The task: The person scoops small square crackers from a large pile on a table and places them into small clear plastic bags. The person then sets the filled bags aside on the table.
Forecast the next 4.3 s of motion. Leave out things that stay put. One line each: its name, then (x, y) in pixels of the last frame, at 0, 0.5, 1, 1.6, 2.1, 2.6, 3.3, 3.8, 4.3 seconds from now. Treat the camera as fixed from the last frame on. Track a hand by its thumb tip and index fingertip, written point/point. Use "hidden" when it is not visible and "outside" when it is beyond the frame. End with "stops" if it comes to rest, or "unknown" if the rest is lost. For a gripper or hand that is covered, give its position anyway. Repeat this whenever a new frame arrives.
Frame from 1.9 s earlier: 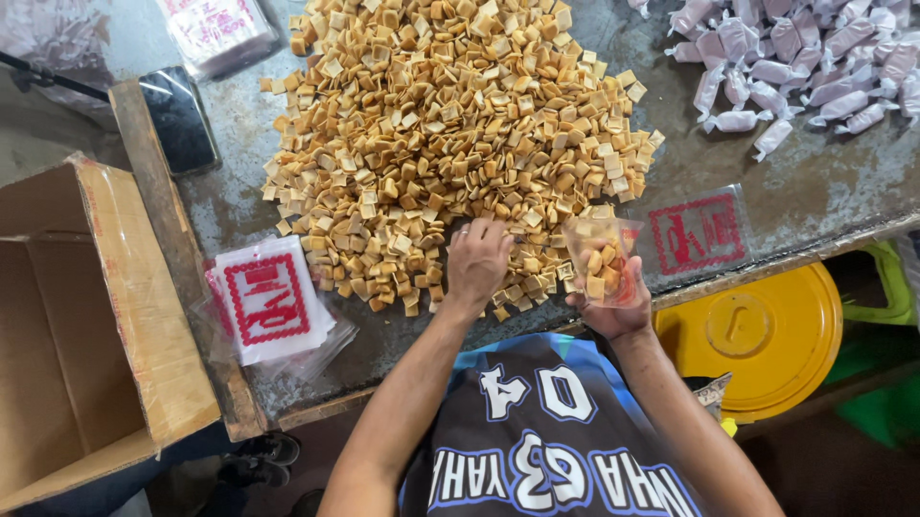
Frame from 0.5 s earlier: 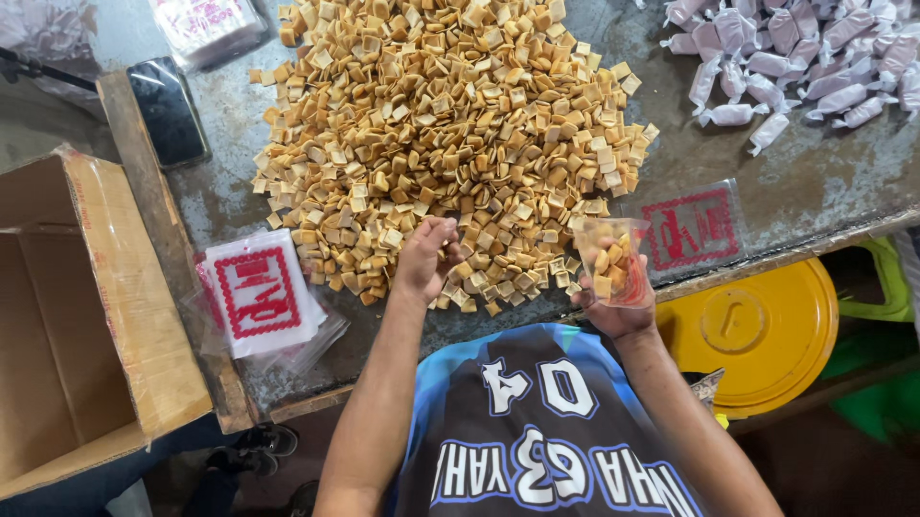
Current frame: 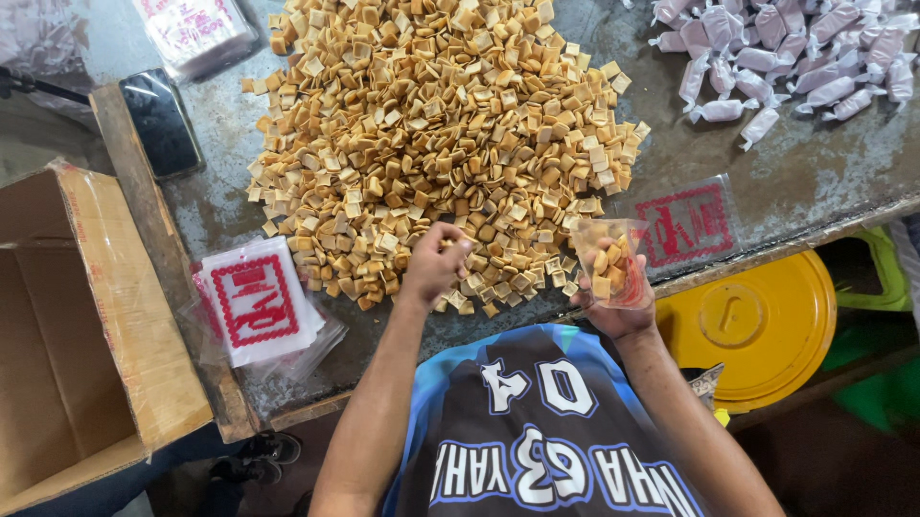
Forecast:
clear plastic bag with red print: (611, 263) (592, 274) (584, 276) (556, 259) (544, 260) (534, 255) (534, 258) (616, 249) (618, 251)
handful of square crackers: (454, 256) hidden hidden (460, 262) (481, 255) (512, 244) hidden hidden hidden
left hand: (468, 241)/(464, 233) (488, 229)/(480, 222) (487, 234)/(480, 225) (467, 225)/(474, 223) (537, 272)/(531, 257) (538, 259)/(538, 227) (511, 272)/(519, 222) (457, 212)/(458, 206) (487, 249)/(482, 236)
right hand: (640, 257)/(602, 239) (627, 266)/(591, 249) (620, 266)/(579, 250) (598, 260)/(558, 244) (577, 254)/(538, 234) (550, 274)/(524, 250) (557, 275)/(526, 240) (649, 234)/(603, 230) (652, 239)/(605, 245)

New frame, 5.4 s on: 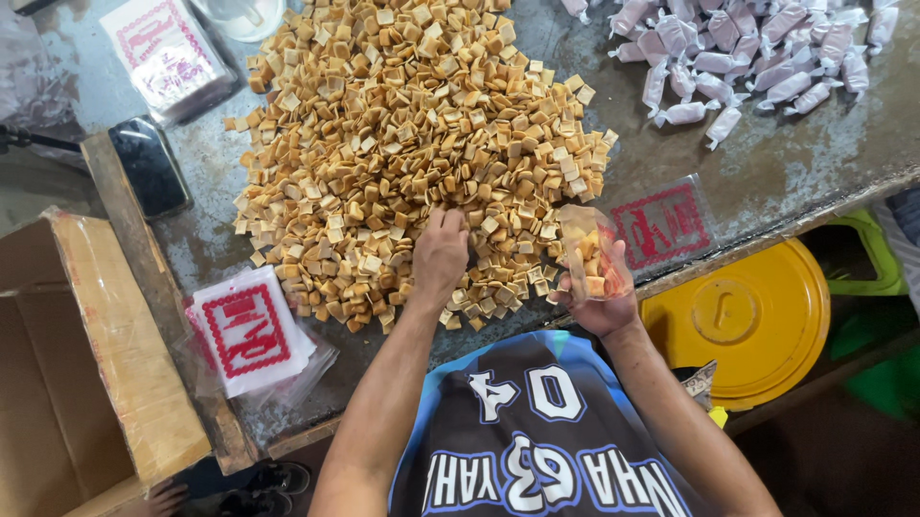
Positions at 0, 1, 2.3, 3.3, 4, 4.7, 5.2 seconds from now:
clear plastic bag with red print: (594, 257) (584, 274) (598, 275) (586, 272) (560, 268) (533, 269) (537, 269)
handful of square crackers: hidden hidden (455, 248) (453, 276) (475, 232) hidden hidden
left hand: (466, 232)/(461, 225) (474, 232)/(473, 224) (451, 223)/(464, 228) (460, 248)/(464, 249) (496, 226)/(503, 215) (506, 270)/(511, 261) (526, 293)/(533, 279)
right hand: (621, 243)/(578, 244) (609, 277)/(578, 265) (622, 273)/(587, 257) (612, 268)/(575, 266) (605, 257)/(559, 247) (571, 254)/(517, 252) (553, 260)/(512, 261)

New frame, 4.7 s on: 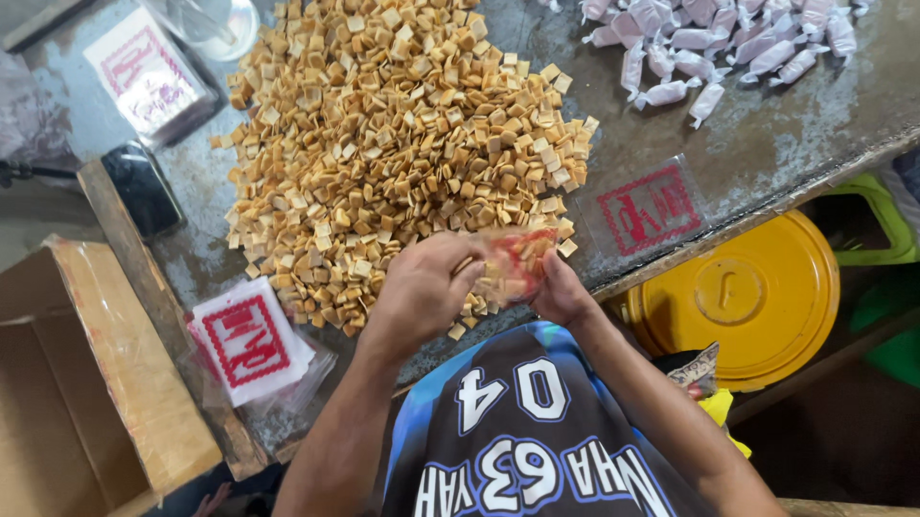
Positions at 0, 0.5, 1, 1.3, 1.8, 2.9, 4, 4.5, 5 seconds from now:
clear plastic bag with red print: (513, 264) (519, 264) (526, 257) (513, 267) (479, 275) (549, 242) (565, 249) (570, 244) (576, 240)
left hand: (481, 269)/(486, 259) (501, 291)/(507, 275) (473, 311)/(466, 301) (466, 282)/(457, 266) (446, 271)/(451, 228) (477, 305)/(472, 296) (472, 272)/(465, 259) (460, 278)/(453, 274) (473, 250)/(474, 242)
right hand: (554, 247)/(501, 248) (539, 254)/(500, 257) (570, 242)/(520, 235) (556, 246)/(509, 244) (491, 292)/(478, 276) (599, 227)/(539, 224) (610, 236)/(555, 233) (612, 239)/(562, 236) (616, 235)/(566, 232)

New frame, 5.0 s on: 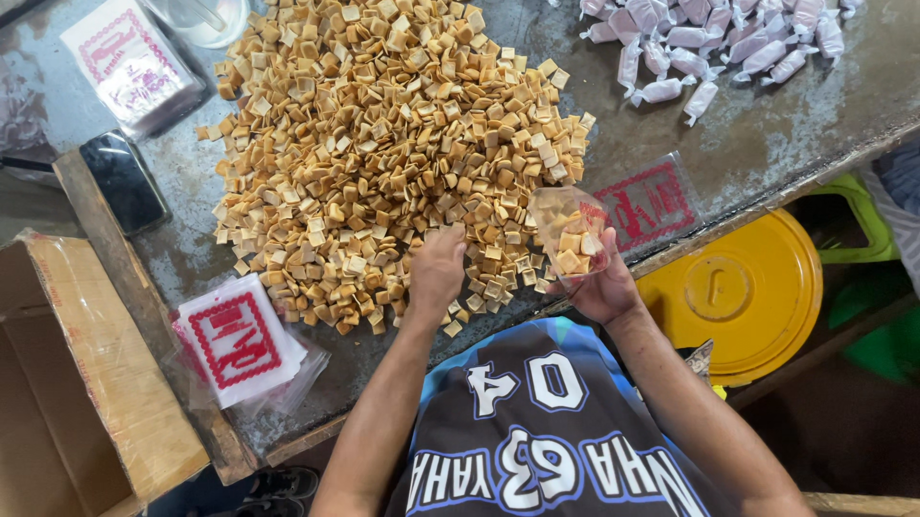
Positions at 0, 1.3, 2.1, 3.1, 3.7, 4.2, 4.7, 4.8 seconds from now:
clear plastic bag with red print: (572, 236) (587, 243) (585, 242) (581, 243) (586, 244) (587, 246) (595, 245) (596, 245)
left hand: (468, 246)/(469, 238) (509, 200)/(496, 192) (486, 222)/(474, 222) (456, 199)/(450, 198) (475, 220)/(474, 212) (481, 189)/(474, 190) (519, 244)/(513, 233) (521, 240)/(512, 229)
right hand: (612, 231)/(563, 228) (627, 240)/(578, 231) (620, 239)/(573, 232) (617, 240)/(569, 233) (621, 242)/(574, 234) (623, 243)/(576, 235) (628, 247)/(584, 237) (628, 247)/(584, 238)

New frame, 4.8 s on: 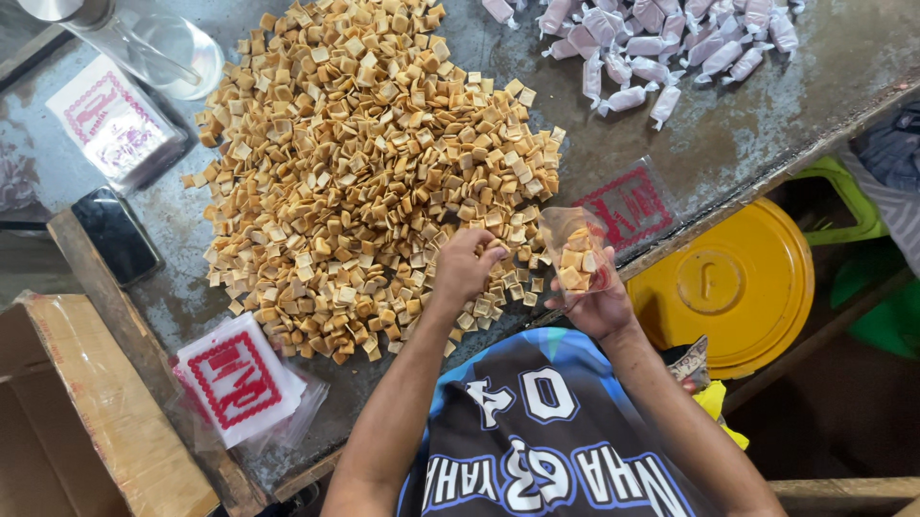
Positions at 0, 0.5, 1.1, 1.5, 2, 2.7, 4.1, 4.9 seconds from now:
clear plastic bag with red print: (578, 253) (577, 254) (559, 260) (553, 260) (546, 263) (540, 262) (493, 272) (457, 260)
left hand: (504, 254)/(494, 244) (466, 217)/(463, 210) (454, 223)/(451, 216) (425, 239)/(426, 231) (442, 251)/(439, 244) (438, 265)/(441, 263) (469, 251)/(479, 241) (424, 240)/(454, 239)
right hand: (609, 253)/(565, 247) (610, 252)/(566, 247) (599, 256)/(552, 249) (592, 256)/(545, 253) (584, 258)/(539, 252) (579, 258)/(535, 253) (525, 265)/(475, 261) (503, 273)/(475, 205)

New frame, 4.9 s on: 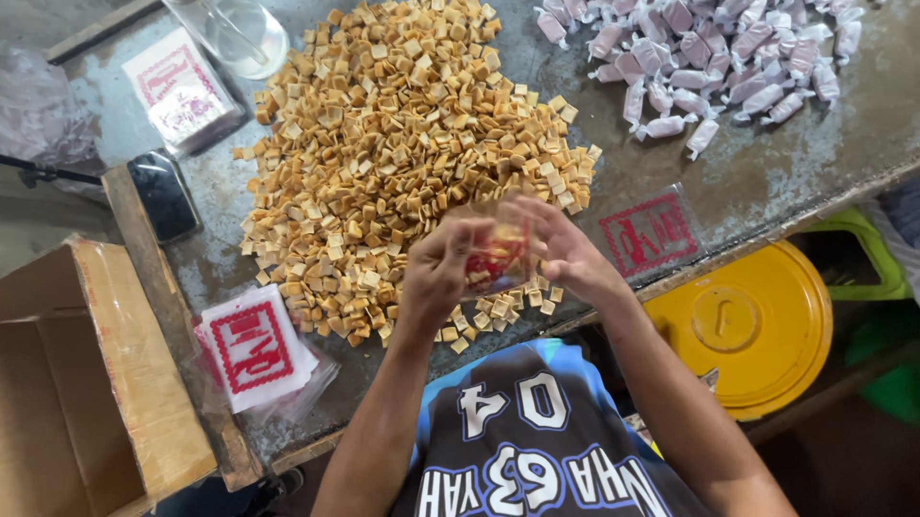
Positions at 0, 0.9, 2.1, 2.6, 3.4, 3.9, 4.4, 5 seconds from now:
clear plastic bag with red print: (496, 254) (551, 263) (575, 273) (575, 274) (562, 288) (555, 286) (528, 260) (432, 292)
left hand: (471, 229)/(497, 234) (449, 227)/(456, 220) (492, 213)/(492, 224) (498, 227)/(493, 225) (496, 228)/(485, 228) (549, 288)/(551, 276) (518, 297)/(507, 240) (405, 272)/(410, 283)
right hand: (538, 273)/(516, 208) (537, 303)/(536, 279) (561, 306)/(565, 294) (560, 306)/(563, 297) (551, 313)/(558, 281) (533, 305)/(537, 275) (524, 295)/(520, 264) (452, 253)/(447, 265)

